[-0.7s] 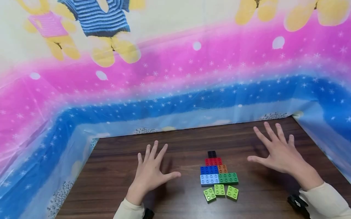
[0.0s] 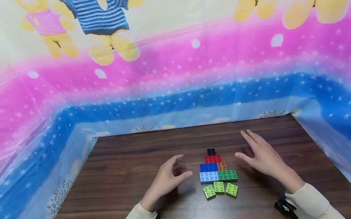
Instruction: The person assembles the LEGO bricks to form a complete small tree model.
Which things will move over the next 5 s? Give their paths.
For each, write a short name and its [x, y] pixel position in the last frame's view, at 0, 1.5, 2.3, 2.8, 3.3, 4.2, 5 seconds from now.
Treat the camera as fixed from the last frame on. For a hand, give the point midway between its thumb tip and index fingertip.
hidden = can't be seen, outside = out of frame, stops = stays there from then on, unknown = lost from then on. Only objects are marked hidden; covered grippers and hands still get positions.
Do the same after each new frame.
lime green square brick: [219, 187] [218, 187] [217, 185] [213, 182] [212, 182] stops
left hand: [184, 160] [206, 190] [204, 185] [207, 186] stops
right hand: [232, 141] [212, 187] [210, 186] [211, 180] [209, 180] stops

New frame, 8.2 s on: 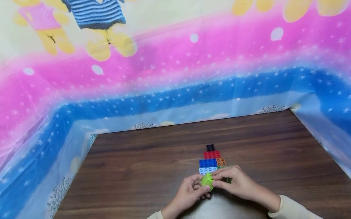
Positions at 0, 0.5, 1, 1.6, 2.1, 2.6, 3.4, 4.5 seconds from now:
lime green square brick: [207, 184] [208, 185] [208, 186] [208, 186] [209, 189] [208, 188] [208, 190] [208, 192]
lime green square brick: [208, 178] [209, 179] [209, 180] [209, 180] [210, 183] [209, 181] [209, 183] [210, 186]
lime green square brick: [229, 181] [229, 181] [229, 181] [229, 181] [229, 181] [230, 183] [227, 187] [216, 181]
right hand: [206, 179] [208, 180] [208, 181] [209, 183] [209, 183] [219, 185] [215, 187] [209, 176]

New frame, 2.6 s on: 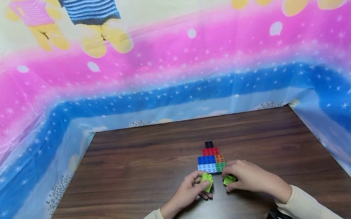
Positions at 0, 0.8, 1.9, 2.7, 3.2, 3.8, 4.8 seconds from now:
lime green square brick: [207, 178] [208, 180] [208, 183] [208, 184] [208, 184] stops
lime green square brick: [229, 180] [226, 184] [214, 178] [212, 179] stops
left hand: [206, 175] [206, 179] [208, 181] [208, 183] stops
right hand: [217, 182] [214, 184] [207, 173] [205, 175] stops

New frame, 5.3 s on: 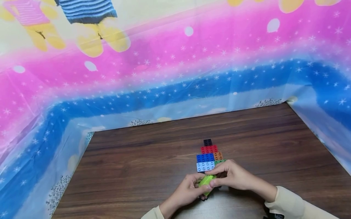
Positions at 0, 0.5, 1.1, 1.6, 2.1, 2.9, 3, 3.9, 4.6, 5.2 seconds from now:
lime green square brick: [204, 189] [205, 187] [202, 187] [201, 187] [198, 186] stops
lime green square brick: [207, 184] [207, 181] [204, 179] [203, 179] stops
lime green square brick: [210, 179] [210, 176] [205, 172] [205, 172] [203, 173] [204, 174] stops
light blue long brick: [206, 166] [206, 166] [206, 166] [211, 170] [212, 172] [205, 159] [204, 159] [200, 165] stops
left hand: [207, 182] [207, 180] [201, 172] stops
right hand: [203, 175] [202, 172] [204, 166] [205, 173] [204, 173] [203, 157] [203, 158] [199, 162] stops

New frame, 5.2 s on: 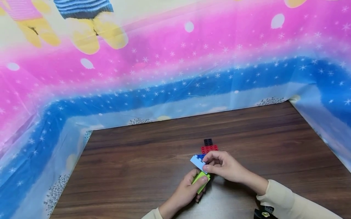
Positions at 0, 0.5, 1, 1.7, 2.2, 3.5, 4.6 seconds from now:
right hand: [198, 163] [199, 163] [199, 164] [199, 164] [199, 165] [200, 163] [217, 173]

